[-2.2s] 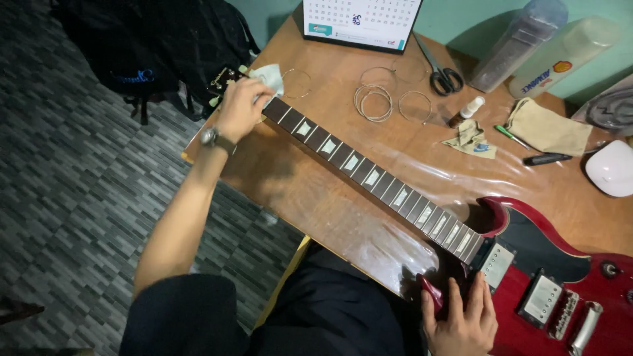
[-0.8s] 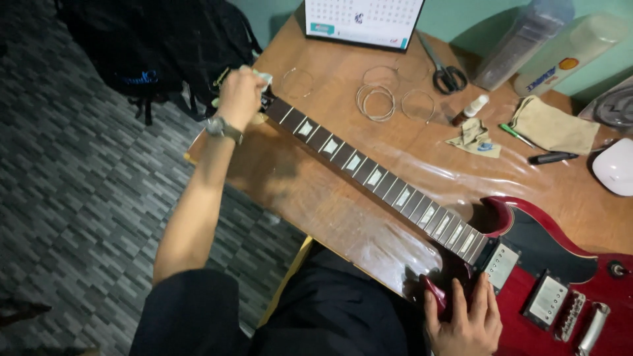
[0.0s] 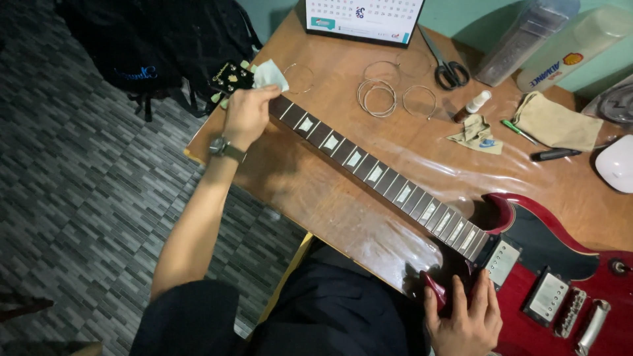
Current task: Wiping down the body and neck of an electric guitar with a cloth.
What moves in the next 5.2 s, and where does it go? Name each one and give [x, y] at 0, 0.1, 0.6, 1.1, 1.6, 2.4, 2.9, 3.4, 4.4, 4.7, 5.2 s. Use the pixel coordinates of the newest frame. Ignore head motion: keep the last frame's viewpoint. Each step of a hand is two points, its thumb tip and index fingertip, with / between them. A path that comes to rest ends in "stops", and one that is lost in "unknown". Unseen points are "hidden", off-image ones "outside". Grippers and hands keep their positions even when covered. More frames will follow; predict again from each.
pale grey cleaning cloth: [269, 77] [277, 75] [254, 107] [271, 94] [276, 117] [435, 237] [432, 235] [419, 236] [417, 243] [420, 251] [432, 253]
left hand: [264, 98]/[281, 89] [274, 94]/[289, 92] [258, 113]/[260, 104] [280, 99]/[295, 100] [288, 129]/[261, 114] [420, 217]/[430, 219] [428, 205]/[451, 209] [419, 203]/[436, 209] [412, 221]/[426, 224] [413, 230]/[426, 238] [441, 226]/[457, 239]

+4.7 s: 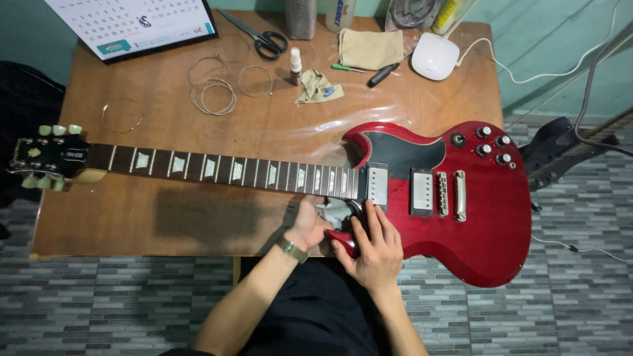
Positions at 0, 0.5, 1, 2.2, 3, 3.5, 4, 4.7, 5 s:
pale grey cleaning cloth: [335, 212] [337, 210] [332, 212] [363, 170] [358, 154] [265, 212] [322, 208] [283, 243] [286, 250]
left hand: [320, 197]/[335, 197] [331, 183]/[348, 187] [316, 189]/[330, 187] [392, 208]/[367, 170] [379, 183]/[366, 155] [259, 219]/[264, 213] [302, 190]/[321, 178] [289, 228]/[301, 211] [286, 225]/[298, 223]
right hand: [333, 238]/[353, 219] [333, 238]/[354, 219] [334, 240]/[354, 220] [357, 244]/[363, 229] [365, 249]/[362, 239] [365, 246]/[363, 241] [369, 243]/[364, 240] [290, 242]/[286, 240] [302, 237]/[300, 237]

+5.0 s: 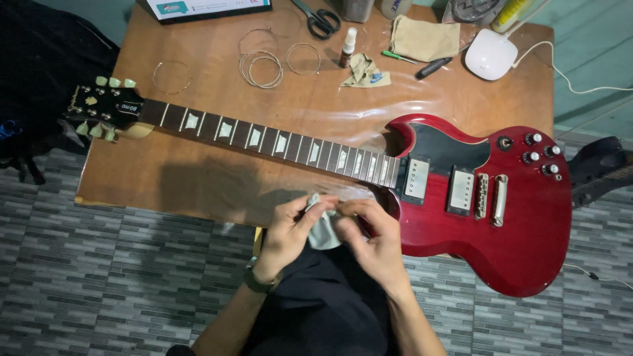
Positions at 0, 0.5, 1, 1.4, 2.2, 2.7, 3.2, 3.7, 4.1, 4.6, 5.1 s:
pale grey cleaning cloth: [323, 226] [340, 238] [352, 239] [321, 231] [315, 208] [300, 204] [302, 211] [308, 217] [296, 207] [350, 194] [286, 148]
left hand: [327, 202]/[338, 202] [342, 231]/[334, 227] [351, 225]/[359, 212] [326, 213]/[332, 204] [301, 188]/[329, 202] [266, 185]/[289, 193] [277, 194]/[300, 190] [293, 207]/[300, 210] [274, 189]/[287, 181] [347, 164]/[347, 164] [314, 169]/[312, 169]
right hand: [341, 217]/[339, 216] [348, 228]/[348, 229] [363, 222]/[359, 220] [380, 200]/[375, 197] [353, 221]/[351, 212] [334, 231]/[331, 216] [333, 240]/[333, 225] [335, 228]/[335, 213] [318, 248]/[319, 230] [423, 216]/[446, 199] [442, 208]/[457, 199]

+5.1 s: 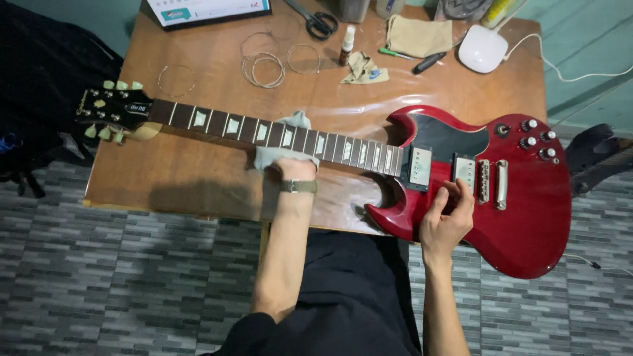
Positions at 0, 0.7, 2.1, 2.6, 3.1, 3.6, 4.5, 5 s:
pale grey cleaning cloth: [287, 146] [348, 171] [160, 128] [346, 173] [363, 180] [358, 190] [366, 198] [383, 122]
left hand: [314, 166]/[313, 166] [346, 173]/[345, 182] [118, 123]/[154, 110] [309, 132]/[321, 144] [351, 155]/[354, 161] [370, 178]/[371, 178] [366, 171]/[369, 176] [400, 143]/[405, 133]
right hand: [444, 191]/[457, 181] [445, 192]/[449, 186] [445, 197]/[441, 193] stops

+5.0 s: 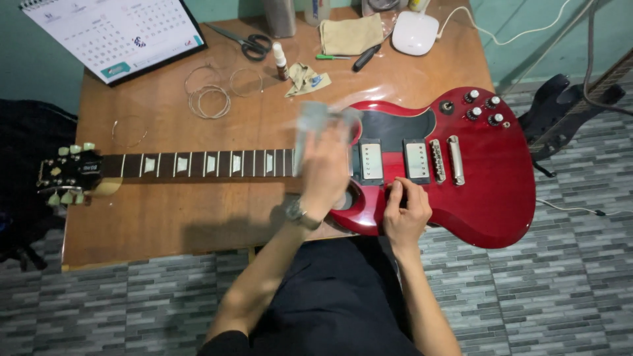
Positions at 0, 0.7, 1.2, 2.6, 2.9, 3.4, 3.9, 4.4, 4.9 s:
pale grey cleaning cloth: [322, 127] [336, 144] [333, 151] [334, 152] [330, 135] [377, 130] [367, 131] [352, 207] [360, 196]
left hand: [343, 143]/[347, 132] [367, 158]/[357, 132] [359, 156]/[359, 138] [371, 154]/[360, 133] [368, 131]/[346, 108] [431, 137]/[424, 112] [400, 151]/[416, 135] [360, 233]/[365, 219] [366, 218]/[362, 195]
right hand: [397, 182]/[395, 179] [396, 183]/[394, 181] [396, 183]/[395, 181] [396, 183]/[394, 180] [397, 183]/[394, 183] [396, 183]/[395, 181] [416, 185]/[415, 179] [367, 236]/[368, 212] [373, 221]/[372, 196]

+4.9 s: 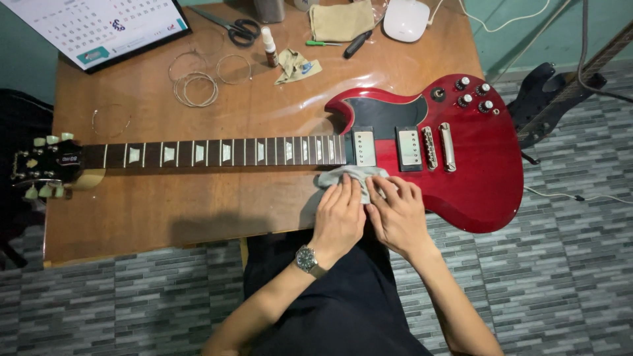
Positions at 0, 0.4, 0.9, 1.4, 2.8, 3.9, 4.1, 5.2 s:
pale grey cleaning cloth: [353, 182] [344, 200] [388, 191] [373, 196] [500, 185] [495, 201] [483, 193] [436, 137]
left hand: [360, 205]/[356, 181] [335, 226]/[339, 207] [317, 217]/[323, 208] [303, 214]/[311, 206] [294, 218]/[301, 214] [326, 213]/[324, 195] stops
right hand: [366, 207]/[365, 182] [351, 239]/[357, 206] [369, 218]/[388, 190] [350, 221]/[348, 193] [479, 199]/[499, 185] [484, 214]/[509, 195] [454, 192]/[463, 169] [437, 156]/[434, 143]

